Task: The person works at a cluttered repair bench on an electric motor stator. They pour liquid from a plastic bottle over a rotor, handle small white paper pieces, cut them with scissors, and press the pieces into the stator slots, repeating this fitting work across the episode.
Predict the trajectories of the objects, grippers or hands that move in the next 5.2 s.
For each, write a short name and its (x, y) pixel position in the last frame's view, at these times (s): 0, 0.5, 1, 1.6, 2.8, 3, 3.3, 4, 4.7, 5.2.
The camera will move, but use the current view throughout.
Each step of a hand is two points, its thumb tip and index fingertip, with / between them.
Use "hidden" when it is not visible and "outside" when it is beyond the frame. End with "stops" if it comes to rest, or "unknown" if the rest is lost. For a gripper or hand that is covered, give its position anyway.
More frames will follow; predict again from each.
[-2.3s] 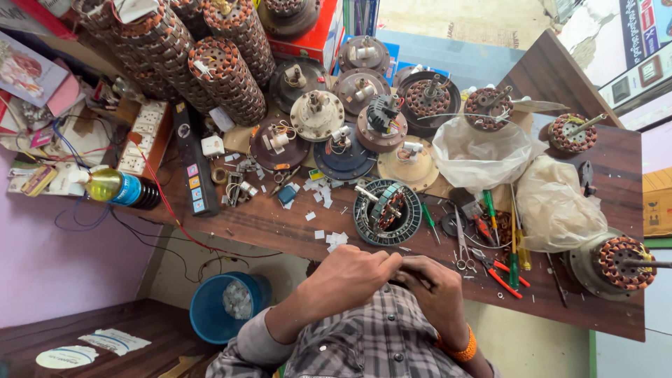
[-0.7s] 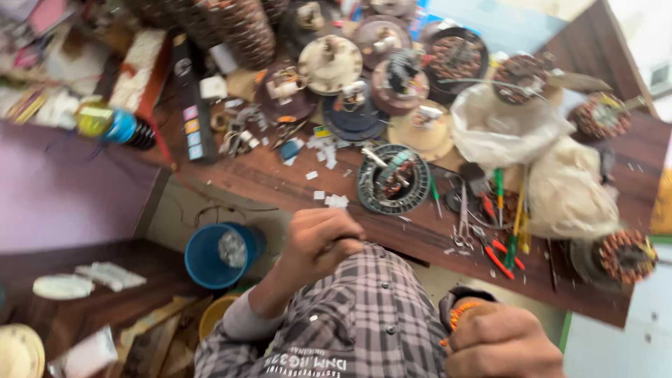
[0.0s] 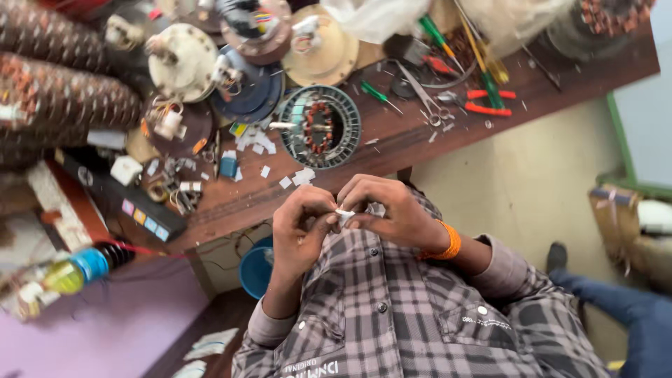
steel scissors: (422, 94) (422, 94) (422, 94) (444, 140) (358, 189) (356, 187) (356, 186) (362, 187) (366, 183) (370, 182)
small white paper piece: (344, 214) (377, 200) (369, 193) (358, 183) (330, 161) (327, 162) (326, 162) (330, 165) (334, 162) (337, 164)
left hand: (335, 212)/(328, 207) (377, 214)/(378, 192) (347, 209)/(361, 205) (343, 176)/(348, 170) (320, 159)/(320, 156) (318, 159)/(318, 156) (318, 158)/(317, 155) (322, 160)/(320, 159) (326, 157)/(325, 156) (329, 158)/(327, 158)
right hand: (352, 224)/(352, 212) (379, 206)/(391, 205) (439, 119)/(449, 116) (448, 161)/(466, 132) (385, 244)/(366, 225) (383, 245)/(367, 227) (382, 241)/(373, 227) (387, 239)/(380, 230) (391, 235)/(378, 224) (399, 239)/(391, 226)

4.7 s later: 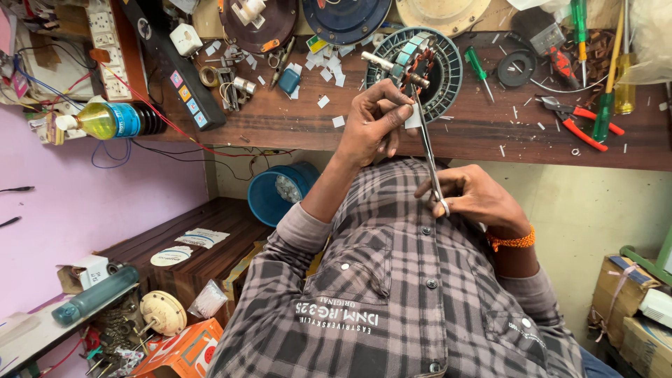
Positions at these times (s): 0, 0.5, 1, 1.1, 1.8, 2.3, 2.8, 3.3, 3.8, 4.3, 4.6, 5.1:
steel scissors: (429, 153) (433, 154) (433, 153) (437, 152) (456, 137) stops
small white paper piece: (413, 117) (416, 120) (415, 120) (416, 119) (412, 134) (427, 142) (433, 145) (430, 161) (443, 138) hidden hidden hidden
teal stator with copper coils and shaft: (410, 65) (410, 65) (410, 65) (410, 65) (410, 65) (410, 65) (410, 65) (410, 65) (410, 65) (427, 61) stops
left hand: (407, 108)/(406, 107) (411, 111)/(409, 110) (410, 109)/(409, 110) (412, 110)/(410, 109) (403, 135)/(403, 131) (416, 145)/(416, 142) (422, 154)/(429, 134) (427, 169)/(417, 164) (431, 139)/(428, 137) (422, 81)/(417, 33) (420, 87)/(421, 39) (439, 62)/(425, 30)
right hand: (430, 214)/(420, 198) (435, 220)/(430, 205) (435, 217)/(435, 206) (441, 210)/(442, 204) (463, 147)/(464, 135) (433, 141)/(437, 131) (441, 140)/(446, 136) (439, 161)/(446, 153) (444, 144)/(451, 142) (440, 46)/(441, 48) (434, 60)/(439, 59) (459, 103)/(460, 91)

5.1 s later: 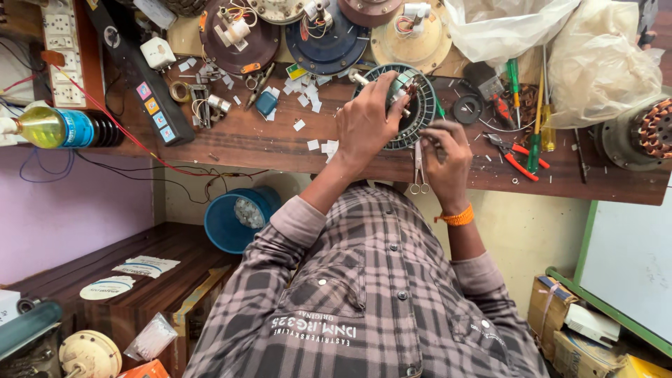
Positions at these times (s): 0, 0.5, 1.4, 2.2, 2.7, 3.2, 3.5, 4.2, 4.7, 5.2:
small white paper piece: (313, 145) (313, 145) (314, 150) (372, 158) (383, 168) (394, 172) (400, 175) (425, 165) (421, 159) (428, 161)
left hand: (405, 100)/(394, 72) (393, 104)/(380, 86) (323, 168)/(315, 144) (365, 162)/(367, 156) (382, 170)/(383, 164) (380, 170)/(384, 162) (383, 162)/(381, 159) (415, 172)/(417, 157) (412, 160)/(411, 149) (409, 167)/(422, 154)
right hand: (421, 137)/(422, 126) (426, 152)/(426, 149) (422, 187)/(421, 186) (389, 166)/(383, 161) (388, 172)/(390, 169) (393, 172)/(395, 167) (418, 170)/(418, 166) (425, 167)/(430, 158) (425, 165)/(428, 159) (434, 164)/(423, 152)

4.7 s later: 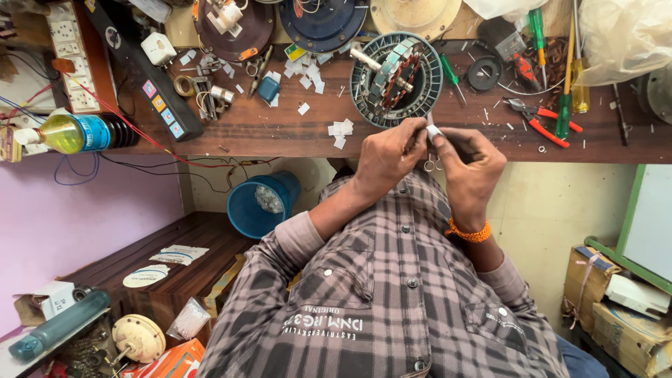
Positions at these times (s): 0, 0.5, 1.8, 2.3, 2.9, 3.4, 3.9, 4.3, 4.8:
small white paper piece: (433, 131) (439, 134) (434, 150) (427, 143) (427, 141) (426, 139) (411, 145) (403, 141) (399, 148)
left hand: (424, 134)/(423, 121) (420, 142)/(432, 126) (424, 149)/(424, 145) (417, 143)/(413, 138) (429, 140)/(424, 128) (416, 140)/(418, 132) (407, 146)/(406, 131) (395, 141)/(396, 130) (393, 148)/(397, 140)
right hand: (438, 138)/(442, 130) (449, 135)/(435, 123) (432, 146)/(440, 138) (431, 141)/(433, 132) (438, 128)/(437, 125) (426, 138)/(430, 131) (418, 144)/(422, 141) (410, 139)/(410, 134) (406, 142)/(408, 140)

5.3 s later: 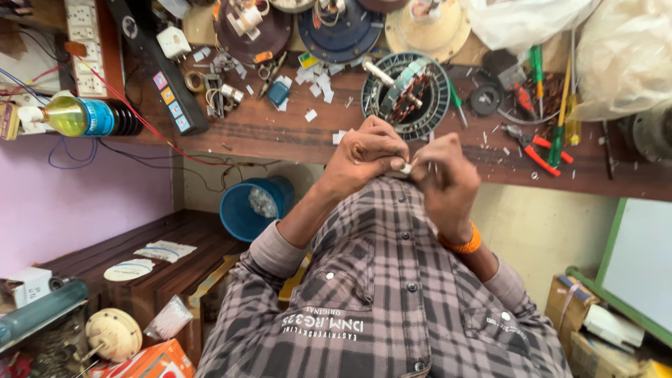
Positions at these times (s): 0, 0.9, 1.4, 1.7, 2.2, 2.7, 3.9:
small white paper piece: (405, 168) (425, 138) hidden hidden hidden hidden hidden
left hand: (404, 169)/(405, 160) (412, 140)/(416, 133) (416, 317)/(427, 318) (424, 322)/(410, 333) (410, 297)/(401, 309) (415, 297)/(427, 292) (379, 223)/(360, 210)
right hand: (412, 160)/(418, 158) (424, 142)/(428, 135) (423, 149)/(430, 130) (429, 147)/(430, 131) (425, 147)/(422, 131) (430, 142)/(422, 136) (500, 350)/(526, 345)

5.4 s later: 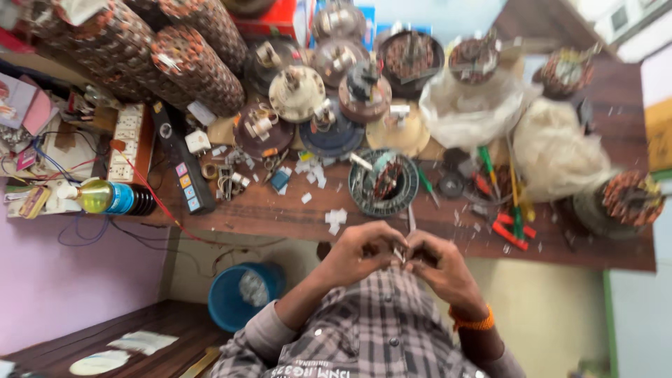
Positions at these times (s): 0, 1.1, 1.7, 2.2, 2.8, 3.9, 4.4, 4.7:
steel scissors: (412, 228) (414, 249) (397, 258) (391, 259) (394, 261) (392, 256) (389, 249) (388, 249)
small white paper piece: (399, 253) (384, 251) (387, 220) (380, 222) (382, 224) (379, 220) (377, 217) (375, 216)
left hand: (396, 259)/(401, 246) (376, 244)/(381, 239) (381, 210)/(384, 208) (374, 213)/(377, 212) (377, 214)/(378, 213) (373, 211)/(375, 210) stops
right hand: (405, 264)/(406, 257) (407, 272)/(429, 248) (395, 315)/(372, 286) (388, 316)/(377, 301) (390, 321)/(381, 303) (389, 317)/(383, 300) (390, 311)/(385, 298) (391, 310)/(387, 300)

